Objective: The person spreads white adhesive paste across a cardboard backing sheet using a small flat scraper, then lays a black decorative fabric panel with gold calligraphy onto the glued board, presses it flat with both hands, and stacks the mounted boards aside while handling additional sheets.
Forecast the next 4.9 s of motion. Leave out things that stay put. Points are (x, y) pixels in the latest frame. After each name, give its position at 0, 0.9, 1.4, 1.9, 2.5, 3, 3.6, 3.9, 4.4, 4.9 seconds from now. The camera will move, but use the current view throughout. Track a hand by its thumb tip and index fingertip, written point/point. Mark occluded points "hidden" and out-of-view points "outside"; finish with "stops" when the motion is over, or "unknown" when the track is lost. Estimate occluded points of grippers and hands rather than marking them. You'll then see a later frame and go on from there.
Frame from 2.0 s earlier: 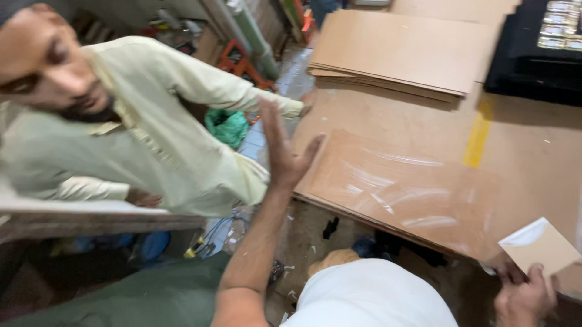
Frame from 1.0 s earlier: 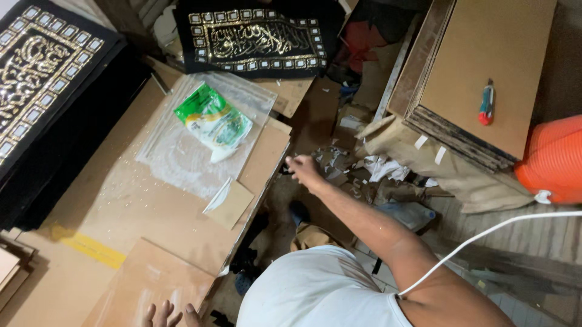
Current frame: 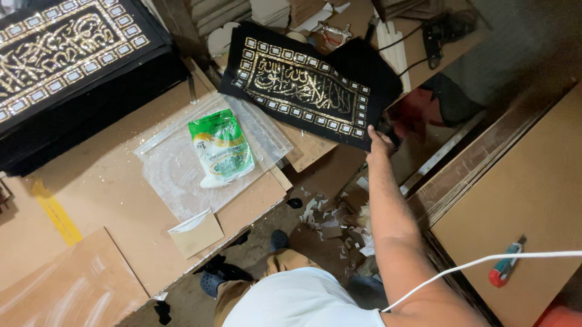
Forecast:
black fabric panel with gold calligraphy: (302, 88) (308, 87) hidden hidden outside outside outside outside outside outside
left hand: (183, 309)/(171, 303) outside outside outside outside outside outside outside outside outside
right hand: (368, 121)/(370, 124) (393, 106)/(395, 111) unknown

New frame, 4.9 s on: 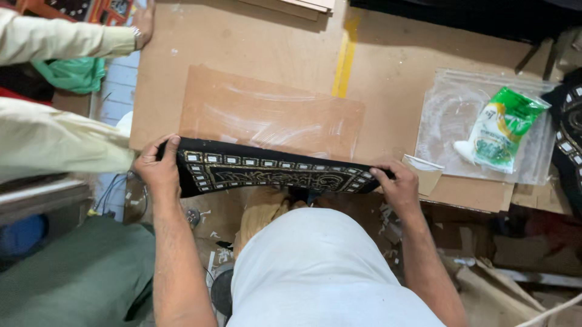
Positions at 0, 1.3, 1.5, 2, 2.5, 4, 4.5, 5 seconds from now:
black fabric panel with gold calligraphy: (275, 173) (259, 131) (261, 131) (266, 131) (263, 129) (256, 107) (253, 101) (275, 98)
left hand: (177, 138)/(172, 136) (181, 70)/(177, 65) (179, 68)/(176, 64) (179, 66)/(178, 67) (177, 64)/(178, 67) (167, 89)/(166, 82) (156, 78)/(157, 73) (152, 53)/(166, 56)
right hand: (374, 169)/(378, 165) (368, 110)/(372, 108) (369, 109)/(373, 107) (374, 109)/(376, 111) (373, 109)/(376, 111) (368, 120)/(369, 123) (390, 110)/(378, 107) (390, 106)/(377, 100)

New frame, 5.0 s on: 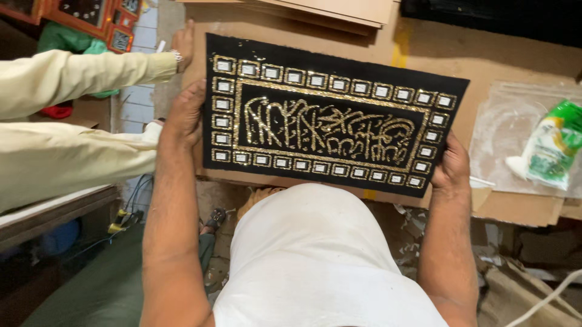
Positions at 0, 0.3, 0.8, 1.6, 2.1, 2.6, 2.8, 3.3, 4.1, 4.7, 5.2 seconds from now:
black fabric panel with gold calligraphy: (327, 123) (326, 121) (329, 124) (329, 122) (357, 94) (361, 97) (364, 114) (362, 137) (361, 140) (353, 131) (350, 137)
left hand: (204, 83)/(215, 84) (196, 81)/(214, 83) (201, 85)/(207, 77) (203, 71)/(222, 73) (207, 132)/(234, 94) (185, 119)/(217, 85) (170, 83)/(222, 60) (243, 52)/(236, 46) (221, 56)/(237, 59) (212, 45)/(208, 44) (197, 49)/(204, 41)
right hand: (446, 125)/(432, 119) (459, 124)/(438, 122) (452, 127)/(441, 124) (449, 126)/(431, 122) (475, 132)/(466, 121) (483, 140)/(472, 124) (493, 144)/(481, 130) (492, 154)/(489, 136) (488, 157)/(482, 140) (497, 150)/(493, 137) (508, 150)/(499, 136)

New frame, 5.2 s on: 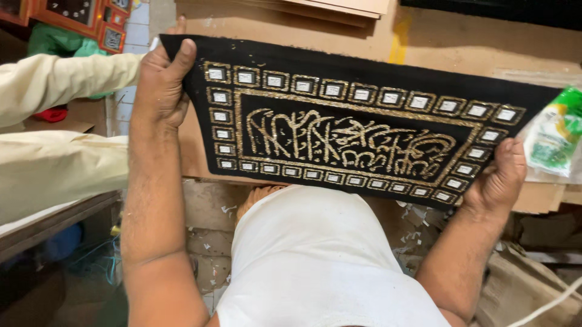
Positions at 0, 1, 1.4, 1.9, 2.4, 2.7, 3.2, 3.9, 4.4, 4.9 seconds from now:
black fabric panel with gold calligraphy: (350, 132) (314, 125) (312, 128) (310, 128) (312, 130) (311, 129) (320, 123) (313, 161) (356, 167) (503, 58)
left hand: (188, 46)/(195, 37) (258, 116)/(238, 92) (273, 135)/(246, 101) (305, 137)/(293, 99) (280, 127)/(255, 90) (313, 131)/(305, 95) (281, 139)/(263, 107) (280, 204)/(269, 180) (326, 217)/(326, 201) (341, 193)/(315, 162)
right hand: (512, 139)/(503, 125) (401, 148)/(417, 135) (375, 156)/(402, 133) (324, 149)/(348, 109) (382, 126)/(421, 99) (327, 140)/(351, 97) (358, 134)/(383, 105) (332, 206)/(331, 170) (368, 204)/(358, 193) (501, 121)/(493, 128)

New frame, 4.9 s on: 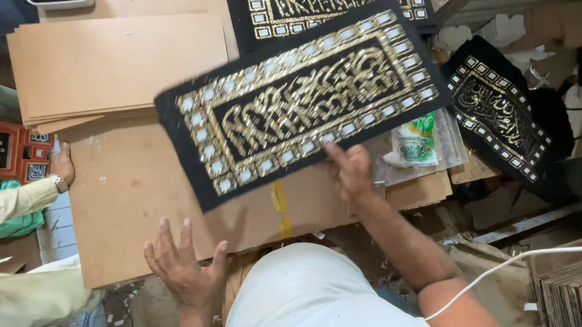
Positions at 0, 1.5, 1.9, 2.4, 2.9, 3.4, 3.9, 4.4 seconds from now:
small flat scraper card: hidden (367, 201) (416, 202) (449, 182) (408, 179) (390, 182) (299, 234) (218, 287)
plain cardboard backing sheet: (123, 64) (211, 105) (251, 203) (256, 206) (256, 204) (254, 206) (249, 212) (237, 219)
left hand: (225, 244)/(187, 223) (173, 147)/(179, 139) (260, 237)/(264, 221) (276, 251)/(256, 217) (276, 251)/(255, 216) (276, 250)/(257, 216) (204, 226)/(199, 206) (184, 231)/(182, 205)
right hand: (329, 142)/(328, 149) (356, 211)/(392, 208) (412, 210)/(418, 204) (440, 192)/(442, 186) (413, 189)/(406, 177) (395, 191)/(391, 185) (306, 244)/(304, 234) (242, 286)/(232, 277)

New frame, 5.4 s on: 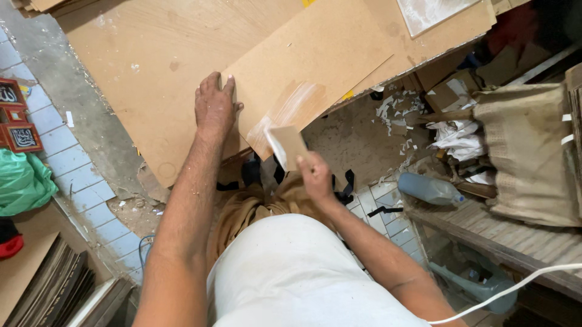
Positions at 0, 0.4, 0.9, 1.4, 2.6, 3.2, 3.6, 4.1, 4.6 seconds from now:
small flat scraper card: (287, 147) (336, 138) (326, 133) (331, 126) (376, 130) outside outside (397, 65) (339, 133)
plain cardboard backing sheet: (305, 68) (276, 84) (268, 69) (272, 61) (305, 107) (277, 95) (276, 98) (279, 95) (292, 91)
left hand: (246, 103)/(233, 67) (258, 143)/(251, 148) (260, 126)/(243, 94) (259, 128)/(241, 89) (277, 139)/(271, 121) (254, 133)/(224, 121) (255, 132)/(227, 123) (223, 129)/(210, 97) (231, 136)/(205, 86)
right hand: (297, 159)/(291, 159) (344, 148)/(338, 142) (335, 146)/(332, 134) (335, 146)/(332, 143) (381, 136)/(374, 133) (450, 9)/(452, 3) outside (409, 76)/(400, 73) (359, 145)/(352, 130)

